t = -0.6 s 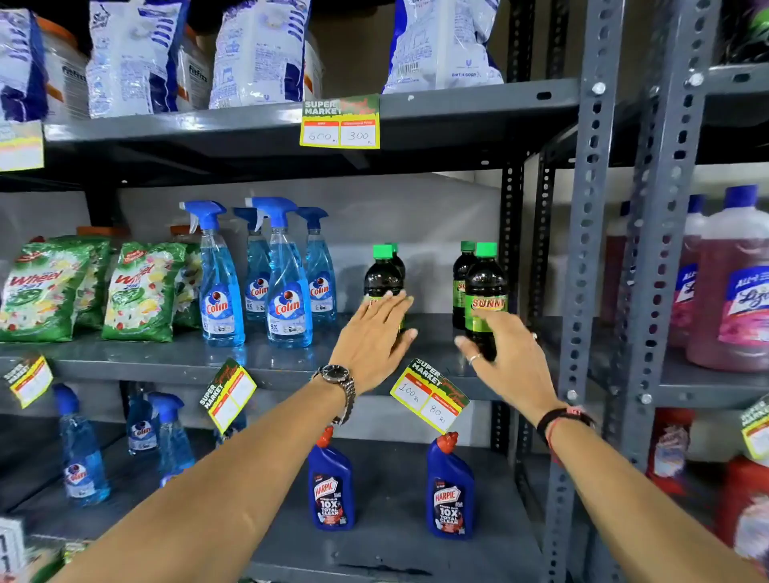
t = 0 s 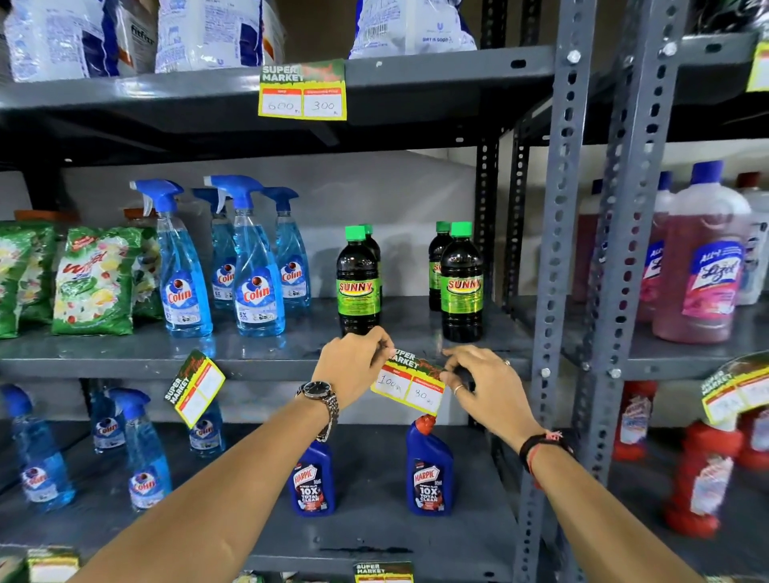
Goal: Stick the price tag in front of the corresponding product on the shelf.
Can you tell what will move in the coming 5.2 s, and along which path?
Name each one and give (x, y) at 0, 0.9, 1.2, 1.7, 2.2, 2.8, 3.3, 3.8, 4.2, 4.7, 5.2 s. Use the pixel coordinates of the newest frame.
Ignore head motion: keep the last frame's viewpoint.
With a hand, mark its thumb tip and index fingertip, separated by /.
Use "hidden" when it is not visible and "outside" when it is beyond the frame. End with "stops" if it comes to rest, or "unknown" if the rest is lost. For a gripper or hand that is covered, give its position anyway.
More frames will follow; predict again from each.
left hand: (390, 344)/(387, 343) (389, 360)/(386, 361) (389, 364)/(386, 362) (398, 359)/(374, 356) (257, 352)/(253, 338) (156, 395)/(163, 390) (154, 375)/(159, 375) (161, 372)/(164, 375) (164, 359)/(164, 363) (174, 356)/(150, 358) (154, 368)/(144, 359)
right hand: (447, 375)/(449, 373) (447, 368)/(448, 370) (446, 367)/(451, 363) (433, 358)/(444, 346) (459, 349)/(435, 339) (206, 357)/(218, 350) (201, 351)/(207, 353) (214, 373)/(208, 375) (215, 363)/(212, 365) (186, 350)/(219, 343) (237, 363)/(229, 347)

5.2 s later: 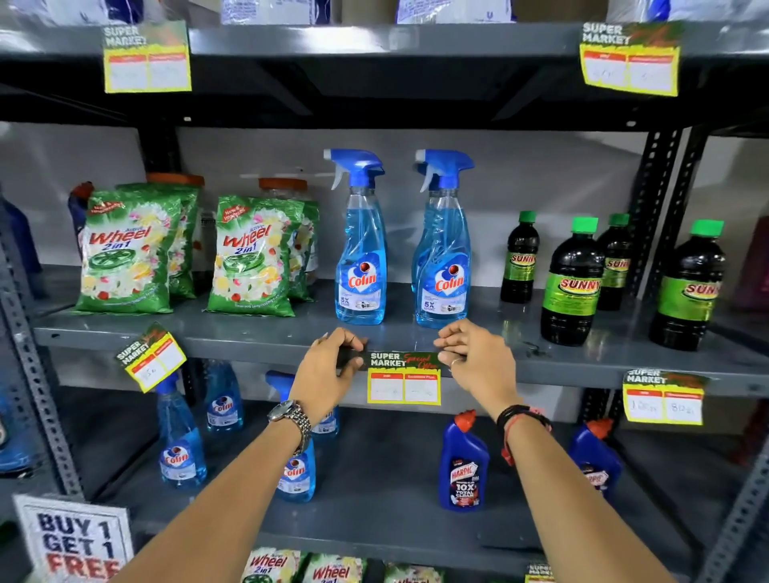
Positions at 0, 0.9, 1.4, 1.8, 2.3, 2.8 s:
yellow price tag marked 85 and 42: (151, 358) (136, 359) (125, 361) (125, 362) (124, 365) (132, 359)
left hand: (357, 360)/(359, 351) (106, 350)/(110, 355) (98, 337)/(98, 343) (101, 336)/(109, 340) (102, 339)/(112, 341) (115, 334)/(112, 337)
right hand: (446, 359)/(442, 343) (156, 340)/(168, 322) (151, 325)/(156, 325) (158, 336)/(152, 338) (159, 344)/(158, 344) (168, 341)/(168, 338)

